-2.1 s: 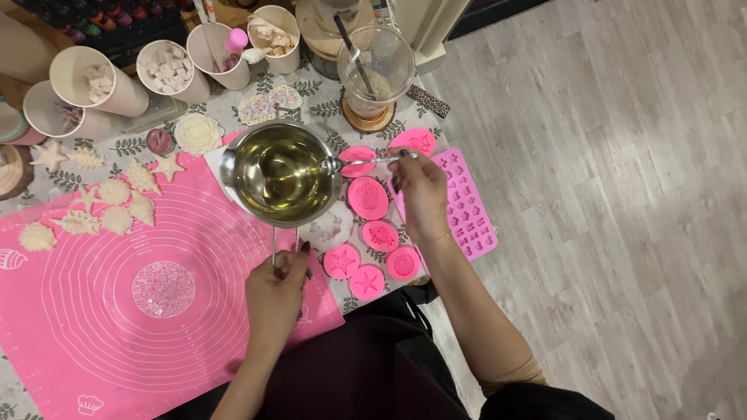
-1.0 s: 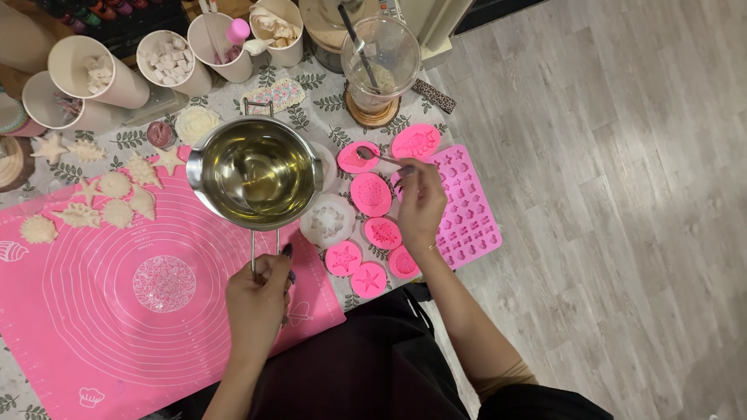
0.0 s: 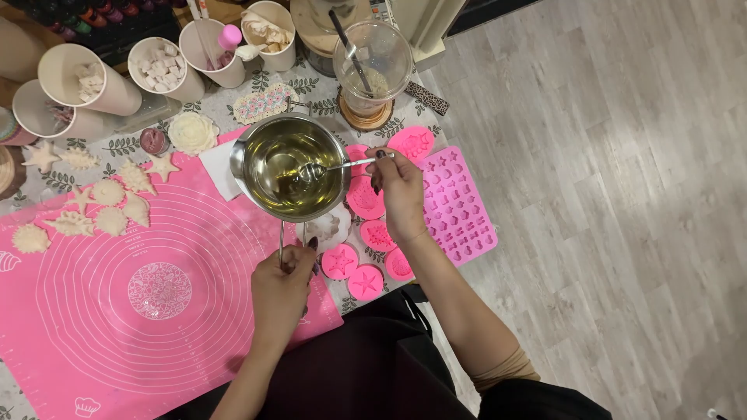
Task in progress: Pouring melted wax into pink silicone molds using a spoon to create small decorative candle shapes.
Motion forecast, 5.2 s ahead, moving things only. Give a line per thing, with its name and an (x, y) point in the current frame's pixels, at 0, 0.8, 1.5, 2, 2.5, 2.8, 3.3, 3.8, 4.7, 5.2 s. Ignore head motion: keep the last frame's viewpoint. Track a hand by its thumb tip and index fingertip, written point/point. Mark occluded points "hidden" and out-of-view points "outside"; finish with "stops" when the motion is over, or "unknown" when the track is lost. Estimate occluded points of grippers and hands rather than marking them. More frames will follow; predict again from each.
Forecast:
steel melting pot with wire handle: (292, 167) (269, 167) (237, 175) (254, 172) (254, 171) (246, 172) (243, 173) (249, 173) (252, 171) (246, 173)
small metal spoon: (344, 166) (393, 157) (379, 164) (307, 170) (313, 171) (344, 161) (378, 164) (363, 159) (316, 176) (379, 163)
left hand: (310, 251)/(314, 265) (295, 246)/(297, 267) (271, 252)/(276, 269) (281, 250)/(286, 268) stops
right hand: (381, 157)/(368, 155) (424, 158)/(413, 153) (399, 181)/(392, 171) (335, 167)/(325, 159) (348, 167)/(336, 160) (380, 162)/(367, 155) (404, 172)/(396, 164) (399, 176)/(388, 165) (356, 176)/(343, 168) (414, 170)/(404, 163)

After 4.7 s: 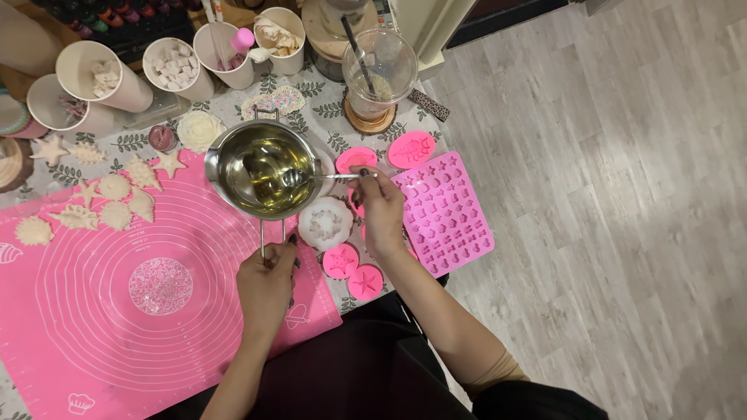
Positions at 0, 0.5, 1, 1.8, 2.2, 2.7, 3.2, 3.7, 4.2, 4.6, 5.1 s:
small metal spoon: (327, 176) (387, 166) (378, 171) (313, 184) (321, 177) (383, 164) (379, 172) (329, 173) (320, 181) (371, 167) (386, 167)
right hand: (365, 177)/(352, 169) (421, 173)/(411, 166) (398, 195)/(391, 182) (341, 182)/(331, 175) (358, 174)/(346, 168) (416, 169)/(405, 162) (396, 193)/(389, 181) (366, 181)/(355, 171) (356, 181)/(345, 175) (408, 172)/(397, 166) (414, 177)/(405, 170)

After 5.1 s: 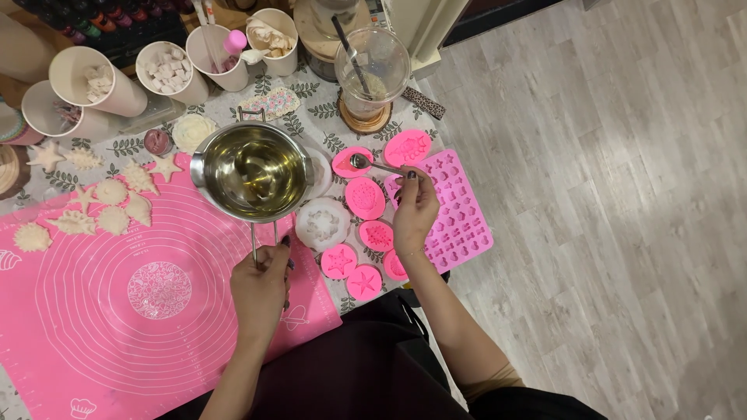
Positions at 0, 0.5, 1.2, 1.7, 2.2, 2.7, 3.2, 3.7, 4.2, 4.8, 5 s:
steel melting pot with wire handle: (252, 171) (252, 172) (257, 170) (266, 172) (315, 179) (366, 184) (345, 197) (333, 186) (367, 184) (371, 185) (363, 183)
small metal spoon: (383, 167) (371, 172) (301, 188) (305, 191) (364, 196) (420, 199) (380, 204) (378, 186) (407, 175) (434, 166) (450, 154)
left hand: (284, 247)/(288, 264) (284, 245)/(288, 266) (285, 248)/(291, 265) (292, 250)/(295, 272) (324, 261)/(327, 279) (366, 262)/(364, 287) (341, 273)/(335, 297) (339, 264)/(338, 286) (394, 255)/(398, 271) (410, 249)/(414, 266) (405, 248)/(410, 268)
right hand: (411, 176)/(402, 169) (388, 189)/(381, 178) (327, 193)/(316, 183) (341, 188)/(328, 181) (399, 200)/(388, 192) (457, 206)/(442, 198) (417, 217)/(406, 205) (415, 191)/(402, 183) (436, 165)/(423, 162) (468, 159)/(454, 156) (483, 154)/(471, 148)

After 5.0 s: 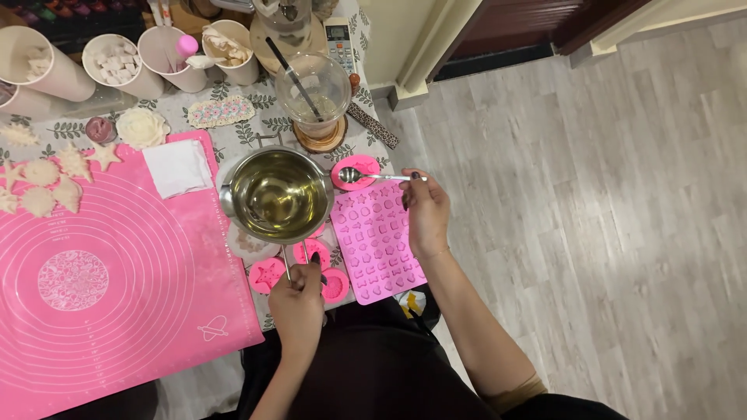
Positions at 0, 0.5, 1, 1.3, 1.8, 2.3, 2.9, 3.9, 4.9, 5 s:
steel melting pot with wire handle: (278, 195) (278, 190) (284, 190) (297, 191) (308, 196) (295, 197) stops
small metal spoon: (381, 176) (389, 177) (384, 176) (344, 188) (349, 191) (394, 173) (378, 176) (349, 183) (373, 182) (377, 180)
left hand: (314, 266)/(316, 288) (314, 262)/(318, 281) (318, 261)/(322, 279) (327, 264)/(331, 279) (335, 267)/(337, 286) (328, 267)/(330, 287) stops
right hand: (413, 180)/(403, 173) (413, 184)/(405, 176) (415, 189)/(406, 183) (376, 189)/(366, 183) (384, 188)/(374, 183) (425, 174)/(414, 170) (398, 190)/(389, 180) (386, 177)/(374, 173) (389, 198)/(380, 187) (400, 190)/(392, 181)

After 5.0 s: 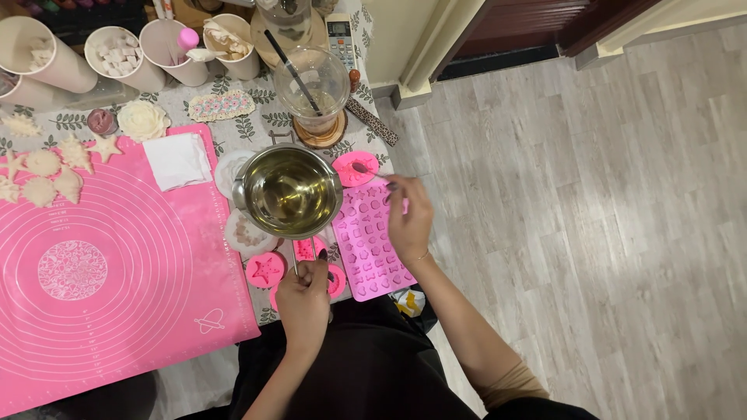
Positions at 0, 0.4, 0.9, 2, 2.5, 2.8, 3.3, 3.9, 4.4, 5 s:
steel melting pot with wire handle: (291, 191) (294, 188) (296, 186) (286, 186) (291, 188) (295, 186) (285, 187) (275, 187) stops
small metal spoon: (376, 176) (352, 182) (338, 186) (371, 178) (357, 181) (334, 189) (355, 175) (384, 175) (379, 176) (375, 166)
right hand: (398, 187)/(390, 178) (384, 181)/(373, 177) (372, 181)/(359, 176) (387, 195)/(378, 183) (386, 182)/(374, 176) (361, 191)/(352, 184) (389, 177)/(377, 170) (413, 181)/(403, 173) (399, 190)/(392, 181) (413, 174)/(399, 168)

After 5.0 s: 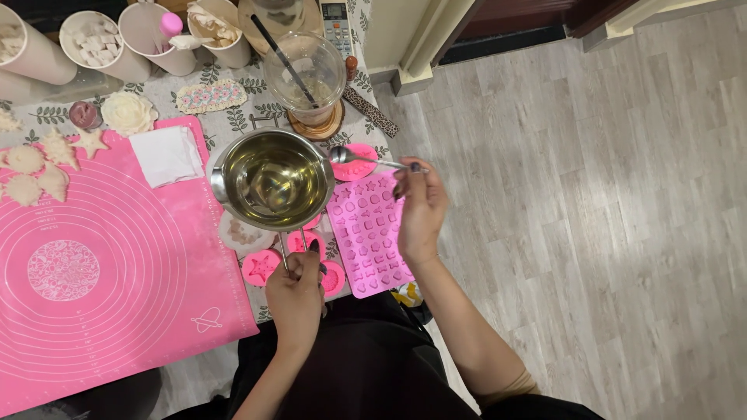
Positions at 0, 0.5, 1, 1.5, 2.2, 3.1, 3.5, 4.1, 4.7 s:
small metal spoon: (373, 161) (326, 182) (356, 166) (392, 164) (376, 168) (332, 185) (378, 165) (375, 172) (314, 194)
right hand: (412, 170)/(399, 163) (357, 177)/(344, 174) (391, 163)/(378, 159) (422, 166)/(411, 161) (398, 182)/(390, 174) (366, 183)/(354, 177) (415, 169)/(403, 163) (397, 190)/(390, 179) (348, 195)/(338, 188)

